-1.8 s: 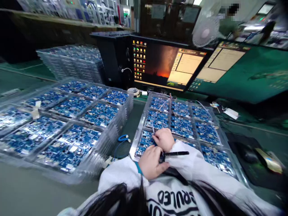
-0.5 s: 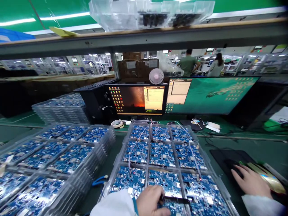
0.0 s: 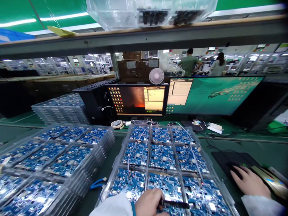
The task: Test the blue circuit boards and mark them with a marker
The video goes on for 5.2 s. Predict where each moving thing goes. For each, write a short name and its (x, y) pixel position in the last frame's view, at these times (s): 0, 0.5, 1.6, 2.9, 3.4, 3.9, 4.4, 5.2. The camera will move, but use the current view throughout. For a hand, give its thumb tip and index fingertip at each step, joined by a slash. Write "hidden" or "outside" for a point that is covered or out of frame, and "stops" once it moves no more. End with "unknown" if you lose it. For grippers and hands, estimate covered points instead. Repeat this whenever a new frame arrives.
black marker pen: (176, 205) (174, 204) outside outside (190, 213) outside outside outside
left hand: outside/(164, 205) outside/(162, 205) outside outside/(172, 212) outside/(175, 211) outside outside/(189, 205) outside/(199, 213)

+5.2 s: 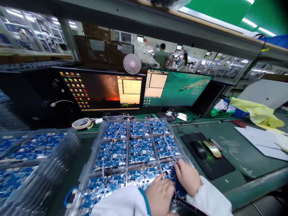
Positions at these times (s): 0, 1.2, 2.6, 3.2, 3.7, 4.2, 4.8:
black marker pen: (191, 208) (184, 192) (176, 194) (176, 192) (179, 190) (190, 209) outside
white test cable: (165, 137) (166, 126) (164, 124) stops
left hand: outside/(176, 196) (178, 211)/(175, 188) (173, 190)/(172, 189) (179, 195)/(173, 191) outside/(173, 190) outside/(171, 203) outside
right hand: (176, 164)/(178, 169) (164, 137)/(166, 140) (204, 144)/(203, 143) (204, 145)/(203, 144) (194, 168)/(189, 159) (176, 209)/(172, 204) outside

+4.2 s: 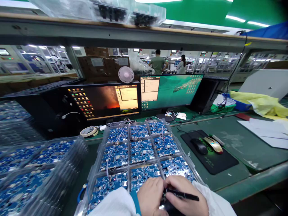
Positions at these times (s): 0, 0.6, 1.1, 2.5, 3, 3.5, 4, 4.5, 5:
black marker pen: (181, 194) (175, 207) (175, 192) (128, 202) (128, 208) outside (106, 209) (113, 211) (104, 204)
white test cable: (112, 148) (112, 148) (112, 148) (112, 148) (112, 148) (112, 148) (112, 148) (112, 148) (111, 138)
left hand: outside/(166, 193) outside/(156, 207) outside/(124, 215) outside outside unknown
right hand: (169, 196)/(166, 192) (160, 209)/(156, 206) (160, 185)/(154, 188) (119, 198)/(115, 209) (114, 207)/(111, 210) outside (108, 191)/(114, 190) (106, 184)/(108, 185) (116, 157)/(120, 161)

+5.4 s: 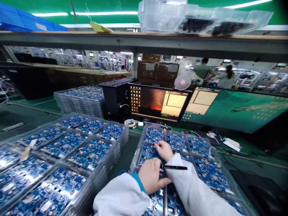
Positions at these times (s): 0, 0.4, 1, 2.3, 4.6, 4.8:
black marker pen: (176, 167) (170, 166) (170, 166) (170, 166) (196, 174) (196, 174)
black computer mouse: (271, 201) (271, 201) (271, 201) (271, 201) hidden (264, 182)
left hand: (171, 182)/(161, 169) (168, 179)/(159, 169) (168, 178)/(159, 170) (168, 180)/(159, 170) (195, 185)/(184, 174) (195, 185)/(183, 174)

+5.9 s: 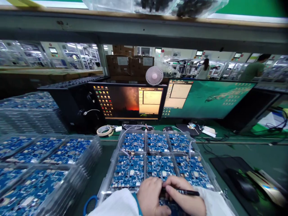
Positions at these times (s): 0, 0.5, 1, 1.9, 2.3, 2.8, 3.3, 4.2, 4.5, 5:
black marker pen: (183, 192) (207, 190) (219, 177) (206, 189) (193, 190) (184, 199) (181, 194) (181, 194) (180, 194) (181, 197)
white test cable: (188, 137) (188, 137) (188, 137) (188, 137) (188, 137) (188, 137) (188, 137) (191, 138) (187, 127) (181, 127)
left hand: outside/(164, 190) (168, 214)/(163, 195) (170, 203)/(165, 190) (170, 203)/(165, 189) (170, 205)/(165, 188) (170, 215)/(166, 195) (165, 208)/(164, 194) (167, 207)/(164, 194) (167, 207)/(164, 193) (170, 204)/(163, 191)
right hand: (167, 188)/(164, 190) (191, 185)/(182, 181) (213, 171)/(207, 174) (193, 178)/(187, 183) (180, 180)/(175, 187) (168, 187)/(162, 178) (177, 186)/(170, 169) (190, 155)/(192, 159) (187, 135)/(189, 139) (180, 132)/(182, 136)

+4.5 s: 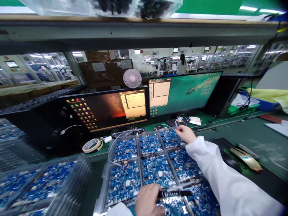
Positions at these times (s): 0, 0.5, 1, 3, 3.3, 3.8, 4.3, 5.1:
black marker pen: (176, 193) (178, 196) (178, 195) (176, 194) (175, 188) (174, 187) (179, 203) (143, 181)
white test cable: (175, 123) (170, 123) stops
gold computer mouse: (247, 159) (247, 159) (247, 159) (238, 154) (244, 162) (244, 162) (244, 162) hidden
left hand: (164, 214)/(162, 197) (168, 208)/(161, 195) (165, 210)/(162, 195) (164, 196)/(160, 196) (166, 205)/(159, 194) outside/(159, 185) outside/(160, 206) outside/(135, 209)
right hand: (176, 131)/(178, 134) (170, 130)/(172, 133) (168, 132)/(171, 134) (222, 141)/(221, 141) (184, 164)/(177, 156) (160, 186)/(159, 191) (162, 207)/(161, 209) (136, 178)/(134, 184)

